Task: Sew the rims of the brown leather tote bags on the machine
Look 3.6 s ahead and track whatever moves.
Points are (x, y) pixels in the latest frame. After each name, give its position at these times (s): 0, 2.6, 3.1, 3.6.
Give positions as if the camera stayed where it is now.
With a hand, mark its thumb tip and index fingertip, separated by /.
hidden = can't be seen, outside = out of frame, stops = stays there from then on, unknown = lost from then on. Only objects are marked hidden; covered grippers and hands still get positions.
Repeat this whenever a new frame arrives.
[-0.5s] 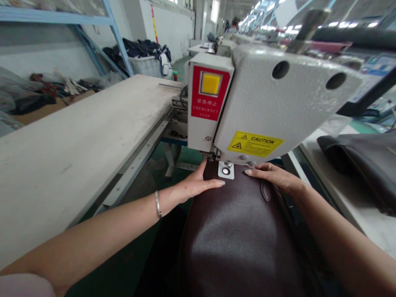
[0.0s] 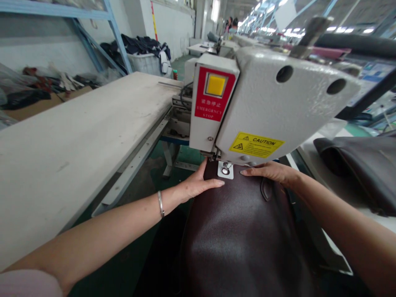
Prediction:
brown leather tote bag: (243, 235) hidden outside outside

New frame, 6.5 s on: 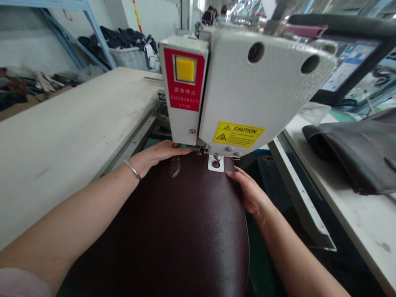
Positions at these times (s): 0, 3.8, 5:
brown leather tote bag: (179, 231) (224, 289) (238, 278)
right hand: (226, 174)/(225, 167) (204, 196)/(210, 195) (237, 190)/(249, 199)

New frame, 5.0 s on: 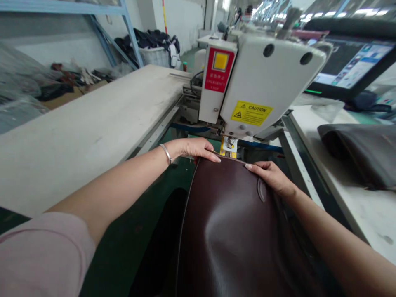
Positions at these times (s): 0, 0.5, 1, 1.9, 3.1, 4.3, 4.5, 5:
brown leather tote bag: (238, 231) (239, 207) (236, 200) (236, 194) (237, 196) (239, 200) (240, 200) (241, 203)
left hand: (219, 164)/(208, 161) (218, 148)/(222, 138) (220, 146)/(226, 138) (218, 148)/(226, 139) (229, 157)/(230, 143) (232, 156)/(222, 140) stops
right hand: (244, 167)/(254, 178) (247, 145)/(252, 155) (249, 145)/(254, 153) (249, 147)/(253, 152) (248, 147)/(254, 154) (244, 147)/(255, 155) (244, 147)/(255, 155) (241, 146)/(238, 148)

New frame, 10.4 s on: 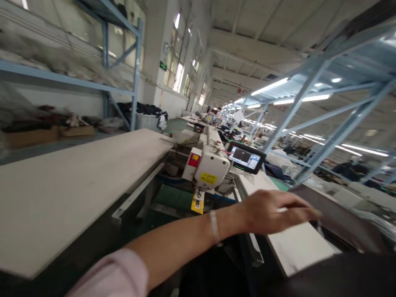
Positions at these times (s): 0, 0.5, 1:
brown leather tote bag: hidden (285, 278) outside
left hand: (321, 223)/(324, 220) (250, 257)/(240, 276) (176, 247)/(159, 261)

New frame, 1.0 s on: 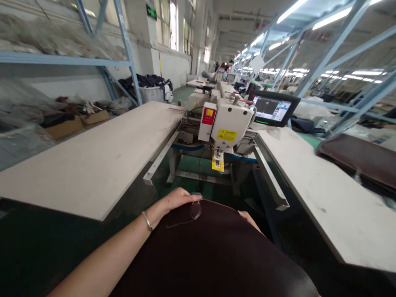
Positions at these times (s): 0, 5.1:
brown leather tote bag: (210, 256) (199, 194)
left hand: (202, 197)/(189, 207) (200, 151)/(195, 153)
right hand: (238, 212)/(235, 218) (225, 157)/(224, 152)

